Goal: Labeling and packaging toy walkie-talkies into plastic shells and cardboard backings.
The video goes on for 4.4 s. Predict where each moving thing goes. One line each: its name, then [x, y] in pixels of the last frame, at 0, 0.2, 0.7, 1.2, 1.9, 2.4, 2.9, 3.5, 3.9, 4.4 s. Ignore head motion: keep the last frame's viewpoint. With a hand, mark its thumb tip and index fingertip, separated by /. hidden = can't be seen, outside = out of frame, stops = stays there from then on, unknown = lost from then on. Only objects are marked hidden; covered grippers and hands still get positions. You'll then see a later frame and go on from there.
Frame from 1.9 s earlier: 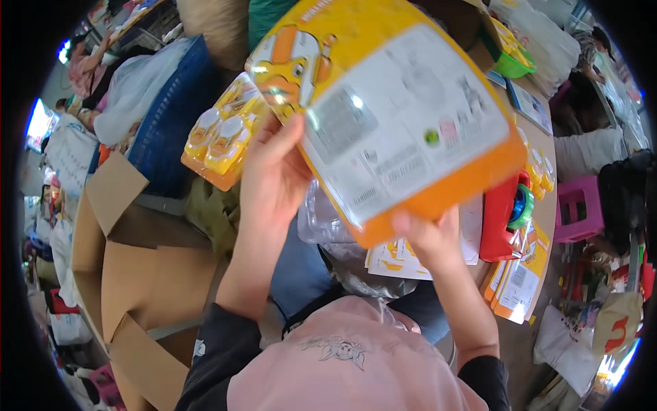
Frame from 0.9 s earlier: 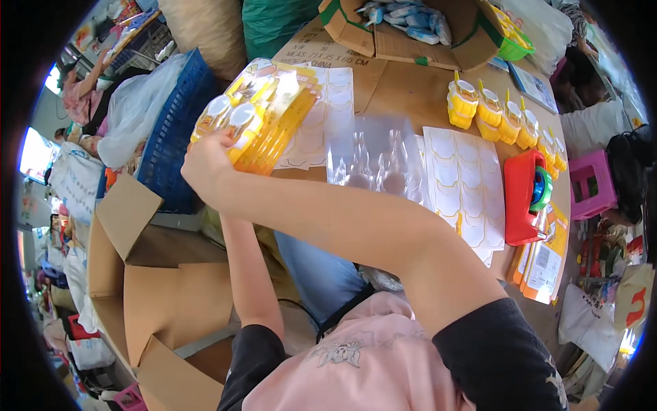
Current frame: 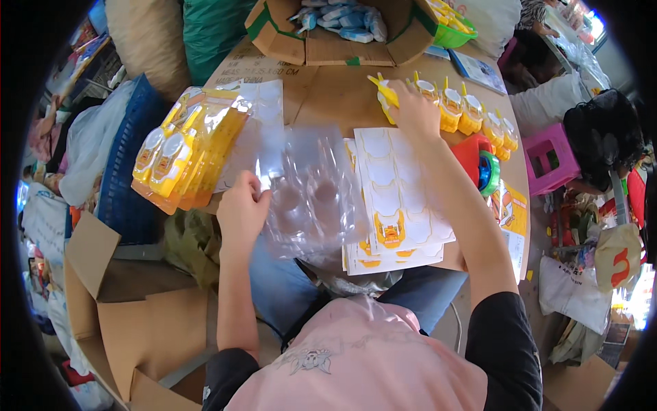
clear plastic blister shell: [308, 190] [312, 188] [317, 192] [386, 160] [324, 160] [389, 162] [493, 191] [529, 253] [521, 249] [495, 235]
yellow toy walkie-talkie: [390, 100] [403, 98] [400, 144] [338, 179] [305, 196] [341, 193] [383, 203] [406, 252] [393, 249] [391, 235]
yellow toy walkie-talkie: [400, 106] [400, 106] [400, 106] [400, 106] [398, 103] [382, 169] [416, 193] [422, 285] [411, 282] [417, 265]
yellow duck-print backing card: [513, 226] [513, 226] [513, 226] [513, 226] [513, 226] [513, 226] [513, 226] [533, 151] [479, 133] [476, 149]
left hand: [270, 195]/[257, 185] [264, 192]/[253, 177] [265, 191]/[246, 194] [265, 143]/[269, 147] [297, 187]/[277, 154] [335, 184]/[317, 145] [362, 185]/[348, 139] [389, 245]/[406, 191] [371, 245]/[393, 188] [385, 243]/[404, 187]
right hand: [396, 106]/[393, 86] [405, 117]/[420, 99] [413, 150]/[428, 137] [349, 190]/[362, 150] [382, 102]/[389, 76] [403, 168]/[406, 141] [515, 239]/[545, 238] [567, 204]/[574, 190] [528, 179]/[535, 165] [513, 199]/[529, 166]

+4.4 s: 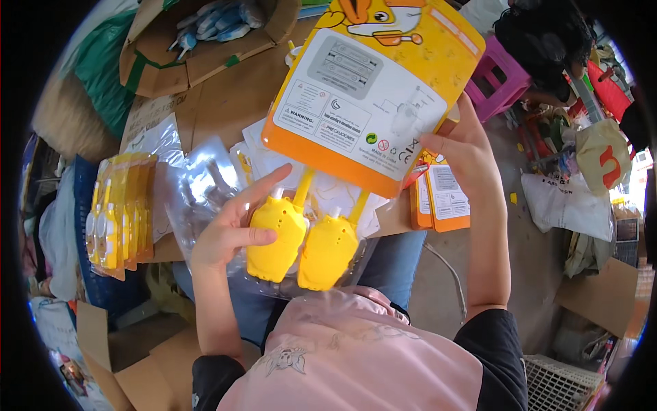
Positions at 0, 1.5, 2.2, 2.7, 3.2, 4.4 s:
clear plastic blister shell: [303, 231] [288, 261] [324, 201] hidden hidden hidden
yellow toy walkie-talkie: [275, 236] [266, 244] [292, 199] hidden hidden hidden
yellow toy walkie-talkie: [328, 252] [321, 262] [354, 197] hidden hidden hidden
yellow duck-print backing card: [372, 92] [333, 146] [322, 110] [324, 131] [311, 165] [293, 133]
left hand: [275, 245]/[285, 175] [265, 176]/[272, 152] [269, 144]/[278, 130] [285, 193]/[272, 122] [220, 137]/[238, 129] [240, 145]/[251, 143]
right hand: [424, 134]/[439, 86] [397, 74]/[389, 55] [367, 127]/[377, 97] [370, 162]/[388, 96] [377, 170]/[382, 102] [380, 183]/[374, 161]

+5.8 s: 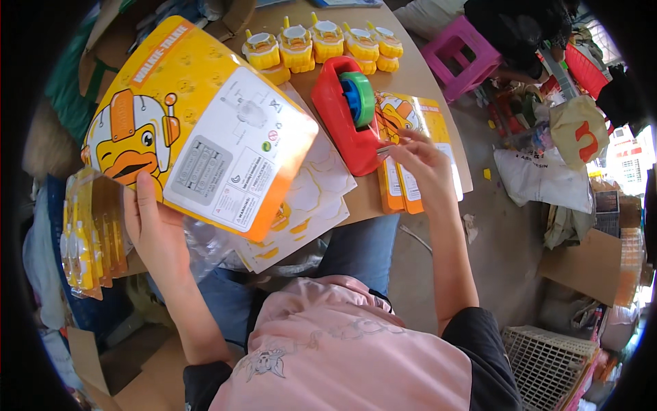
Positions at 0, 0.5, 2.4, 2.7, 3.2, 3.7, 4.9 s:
clear plastic blister shell: hidden hidden [145, 181] [65, 224] [74, 234] [73, 235] [65, 237]
yellow toy walkie-talkie: hidden hidden [127, 207] [62, 258] [74, 254] [73, 249] [65, 260]
yellow duck-print backing card: [203, 132] [217, 130] [94, 218] [69, 194] [81, 219] [76, 217] [63, 225]
clear plastic blister shell: [210, 247] [210, 247] [210, 247] [210, 247] [210, 247] [210, 247] [174, 222]
left hand: [138, 176]/[142, 156] [151, 187]/[152, 159] [75, 290]/[67, 232] unknown
right hand: [391, 152]/[390, 151] [397, 142]/[396, 123] [128, 269]/[111, 184] [95, 298]/[61, 198] [168, 176]/[166, 147] [201, 173]/[193, 147] [245, 74]/[248, 34]

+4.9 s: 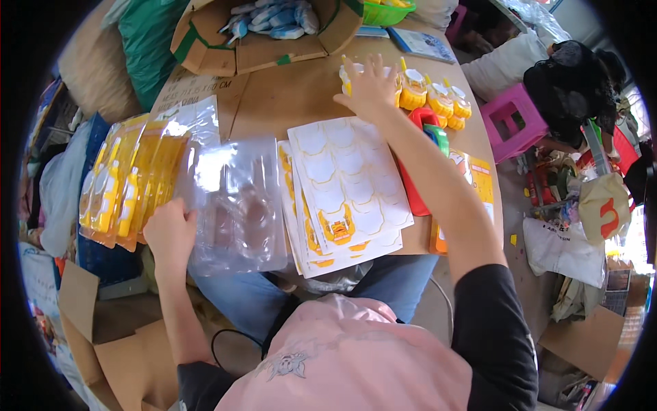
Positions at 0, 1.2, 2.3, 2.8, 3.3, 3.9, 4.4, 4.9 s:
clear plastic blister shell: [236, 208] [249, 153] hidden [365, 254] [355, 252] [343, 265] [368, 232] hidden
yellow toy walkie-talkie: [355, 80] [247, 185] hidden [326, 250] [322, 245] [319, 252] [345, 224] hidden
yellow toy walkie-talkie: hidden [358, 91] hidden [363, 279] [364, 269] [372, 271] [394, 230] hidden
yellow duck-print backing card: [474, 190] [474, 190] [469, 208] [517, 133] [411, 147] [376, 173] [382, 149] [379, 161]
left hand: [190, 214]/[179, 217] [234, 169]/[210, 151] unknown
right hand: [338, 96]/[349, 60] [346, 94]/[343, 66] [475, 213]/[502, 207] [542, 166]/[543, 154] [451, 169]/[450, 150] [479, 107]/[464, 91] [422, 169]/[425, 145] [419, 196]/[440, 140]

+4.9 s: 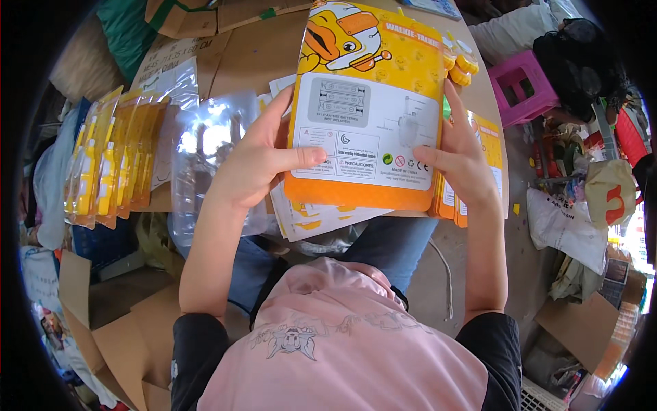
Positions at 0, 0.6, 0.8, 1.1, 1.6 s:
yellow duck-print backing card: [368, 108] [335, 96] [323, 82] [315, 79] [344, 89]
left hand: [329, 156]/[322, 91] [227, 93]/[233, 71] [223, 97]/[229, 70] [232, 97]/[233, 69] [291, 105]/[294, 87]
right hand: [416, 150]/[441, 90] [471, 128]/[473, 116] [449, 145]/[446, 146] [448, 170]/[447, 169] [367, 160]/[373, 111]

